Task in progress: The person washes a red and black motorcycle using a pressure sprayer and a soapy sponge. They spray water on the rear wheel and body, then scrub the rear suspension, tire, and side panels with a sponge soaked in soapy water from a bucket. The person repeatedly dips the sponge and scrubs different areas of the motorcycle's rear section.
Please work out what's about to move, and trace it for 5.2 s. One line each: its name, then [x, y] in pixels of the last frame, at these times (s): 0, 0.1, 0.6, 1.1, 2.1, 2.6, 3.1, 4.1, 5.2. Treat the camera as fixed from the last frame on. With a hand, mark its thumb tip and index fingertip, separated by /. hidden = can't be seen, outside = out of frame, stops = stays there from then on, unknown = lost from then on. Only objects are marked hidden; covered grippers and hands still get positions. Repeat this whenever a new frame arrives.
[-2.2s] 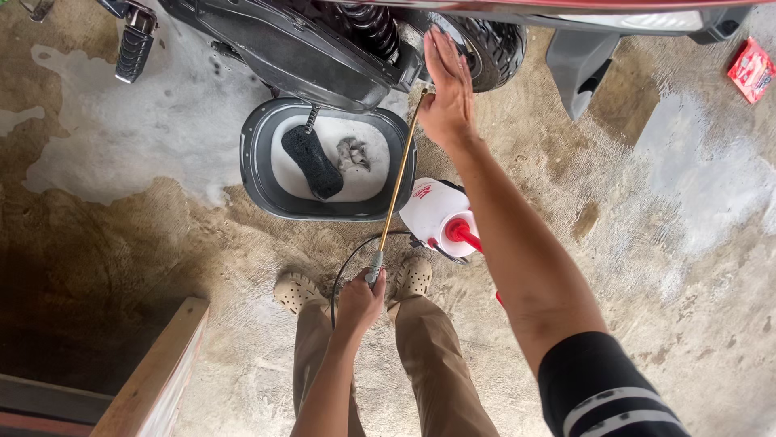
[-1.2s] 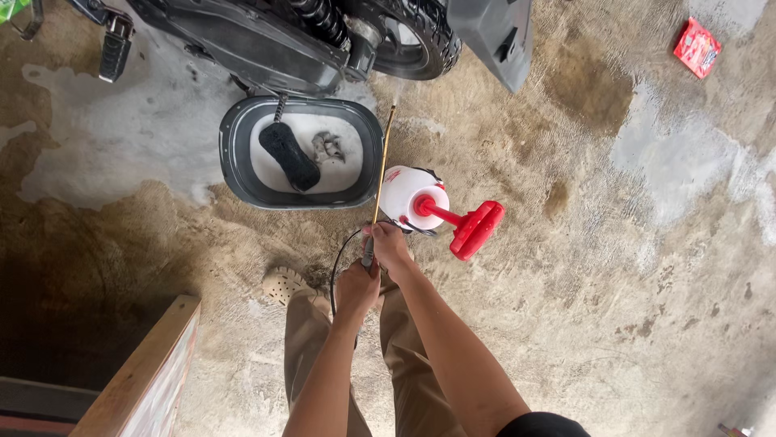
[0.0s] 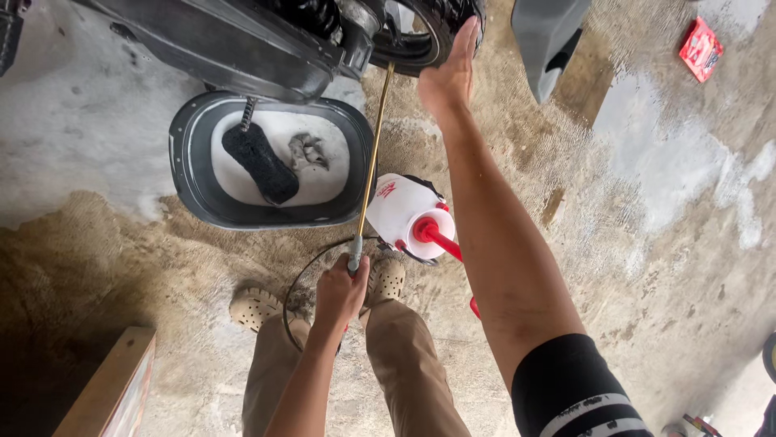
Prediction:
brass spray wand with red grip: [367, 194] [363, 196] [362, 197] [370, 194] [368, 203] [356, 189] [345, 186] [302, 195] [246, 329]
black motorcycle rear wheel: [422, 29] [423, 26] [451, 34] [384, 46] stops
left hand: [363, 258]/[358, 270] [362, 262]/[357, 273] [361, 263]/[355, 273] [368, 271]/[358, 281] [366, 278]/[357, 289] [371, 276]/[362, 280] [372, 282]/[365, 276] [399, 277]/[388, 283] [326, 342]/[348, 352]
right hand: [438, 72]/[480, 13] [442, 79]/[482, 16] [409, 56]/outside [360, 207]/[349, 214] [363, 222]/[356, 220] [359, 220]/[353, 207] [352, 229]/[345, 213] [327, 247]/[317, 230] outside

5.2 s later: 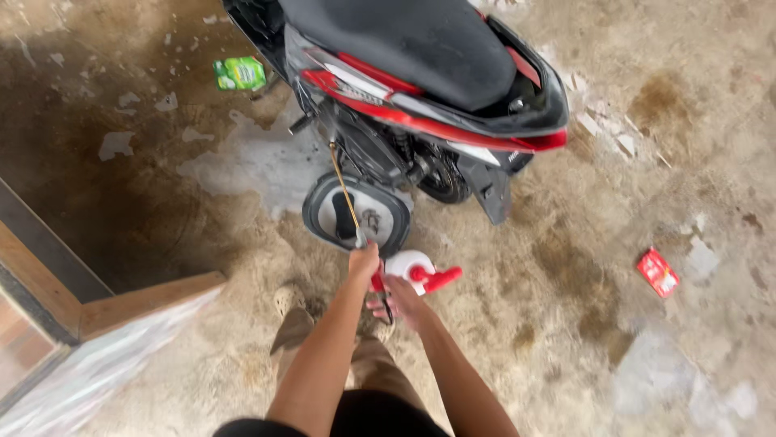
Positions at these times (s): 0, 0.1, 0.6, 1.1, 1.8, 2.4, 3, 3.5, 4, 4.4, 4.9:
brass spray wand with red grip: [353, 216] [351, 223] [358, 216] [369, 208] [387, 210] [402, 211] [401, 224] [402, 232] [411, 233] [406, 229] [406, 204]
left hand: [375, 242]/[379, 258] [372, 242]/[378, 254] [380, 238]/[383, 249] [389, 238]/[388, 249] [401, 241]/[397, 252] [414, 247]/[409, 256] [410, 249]/[401, 257] [410, 251]/[401, 261] [412, 255]/[406, 246] [409, 248]/[403, 237] [396, 232]/[395, 221]
right hand: [385, 274]/[374, 278] [380, 274]/[371, 278] [366, 265]/[362, 267] [381, 252]/[376, 259] [392, 256]/[383, 260] [403, 262]/[396, 270] [400, 263]/[391, 271] [399, 266]/[393, 277] [403, 269]/[393, 276] [402, 263]/[393, 271] [432, 204]/[446, 202]

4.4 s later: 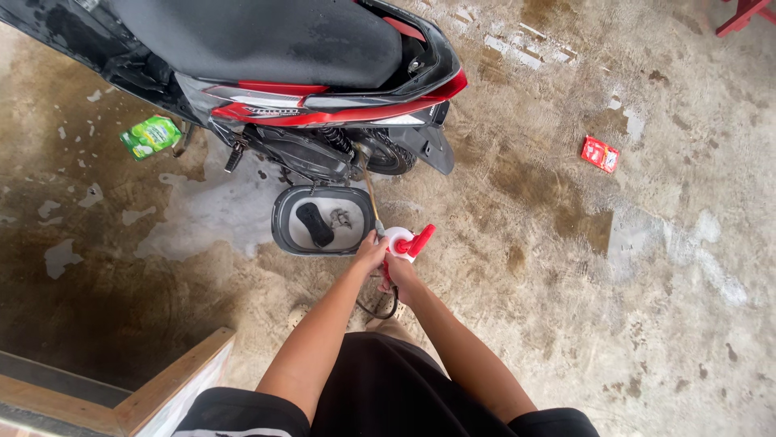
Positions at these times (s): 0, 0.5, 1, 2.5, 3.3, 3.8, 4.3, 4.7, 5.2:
brass spray wand with red grip: [377, 218] [367, 197] [366, 186] [373, 196] [372, 193] [369, 199] [370, 203] [366, 198] [367, 188]
black motorcycle rear wheel: [387, 154] [387, 154] [390, 126] [395, 134] stops
left hand: [387, 234]/[378, 227] [369, 225]/[364, 217] [363, 223]/[362, 213] [366, 236]/[363, 224] [364, 234]/[361, 223] [363, 241]/[359, 230] [364, 243]/[360, 232] [363, 239]/[360, 229] [366, 230]/[363, 221]
right hand: [386, 249]/[381, 260] [390, 188]/[402, 181] [395, 139]/[414, 120] [401, 150]/[415, 134] [399, 146]/[400, 121] [397, 129]/[395, 114] [406, 147]/[414, 119] [398, 134]/[393, 114] [394, 152]/[408, 128]

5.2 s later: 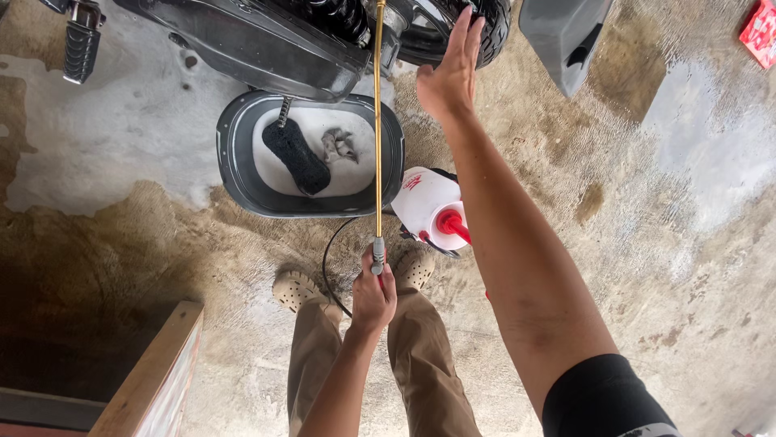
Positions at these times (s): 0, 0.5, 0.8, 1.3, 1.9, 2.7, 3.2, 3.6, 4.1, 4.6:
brass spray wand with red grip: [378, 170] [384, 166] [382, 166] [389, 168] [384, 172] [397, 170] [403, 177] [406, 180] [415, 182] [388, 189]
black motorcycle rear wheel: [446, 29] [455, 36] [443, 37] [440, 35] [429, 33] [438, 37] [451, 34] [448, 35] [451, 33] [436, 32]
left hand: [385, 267]/[375, 245] [392, 258]/[381, 237] [392, 252]/[382, 230] [399, 257]/[390, 236] [397, 258]/[388, 239] [406, 261]/[395, 239] [408, 263]/[397, 242] [408, 264]/[398, 243] [411, 270]/[402, 248] [400, 269]/[389, 250]
right hand: [435, 75]/[477, 11] [429, 67]/outside [447, 56]/outside [449, 75]/[480, 4] [464, 63]/outside [478, 50]/outside [465, 64]/outside [490, 47]/outside [469, 76]/[490, 3] [470, 52]/outside

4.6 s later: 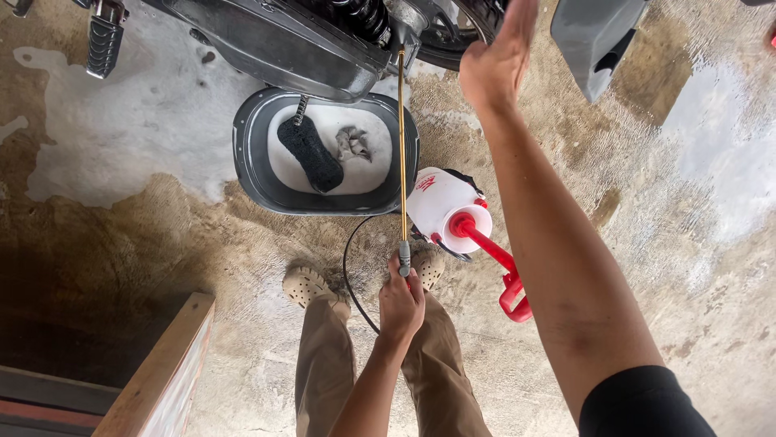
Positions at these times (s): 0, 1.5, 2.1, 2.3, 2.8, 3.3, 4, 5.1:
brass spray wand with red grip: [403, 188] [384, 249] [407, 267] [425, 287] [461, 322] [561, 328] [610, 303] [676, 320]
black motorcycle rear wheel: [461, 29] [481, 67] stops
left hand: [411, 271]/[401, 250] [406, 308]/[404, 302] [445, 301]/[436, 296] [461, 312]/[450, 308] [496, 326]/[472, 320] [585, 304]/[541, 293] [635, 301]/[613, 287] [746, 332]/[675, 309]
right hand: [493, 51]/outside [406, 310]/[404, 297] [473, 352]/[454, 344] [492, 372]/[472, 370] [541, 401]/[530, 412] [675, 392]/[628, 374] [701, 354]/[683, 362] [736, 338]/[740, 354]

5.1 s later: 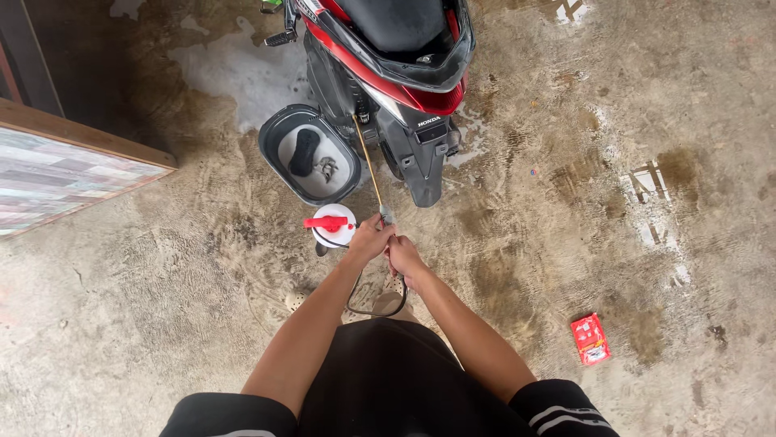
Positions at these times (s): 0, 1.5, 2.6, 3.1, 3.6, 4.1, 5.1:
brass spray wand with red grip: [378, 198] [382, 194] [359, 165] [356, 172] [352, 178] [349, 179] [337, 179]
white pump sprayer tank with red handle: [333, 226] [333, 226] [350, 210] [350, 220] [355, 225] [357, 228] [349, 224]
left hand: [394, 227]/[386, 222] [393, 228]/[382, 208] [356, 226]/[352, 225] [360, 235]/[354, 238] [365, 239]/[362, 243] [368, 237]/[366, 241] [362, 246]/[361, 249]
right hand: [390, 233]/[388, 250] [390, 234]/[385, 246] [364, 214]/[369, 224] [366, 219]/[371, 221] [369, 223]/[376, 220] [370, 221]/[375, 215] [367, 230]/[369, 225]

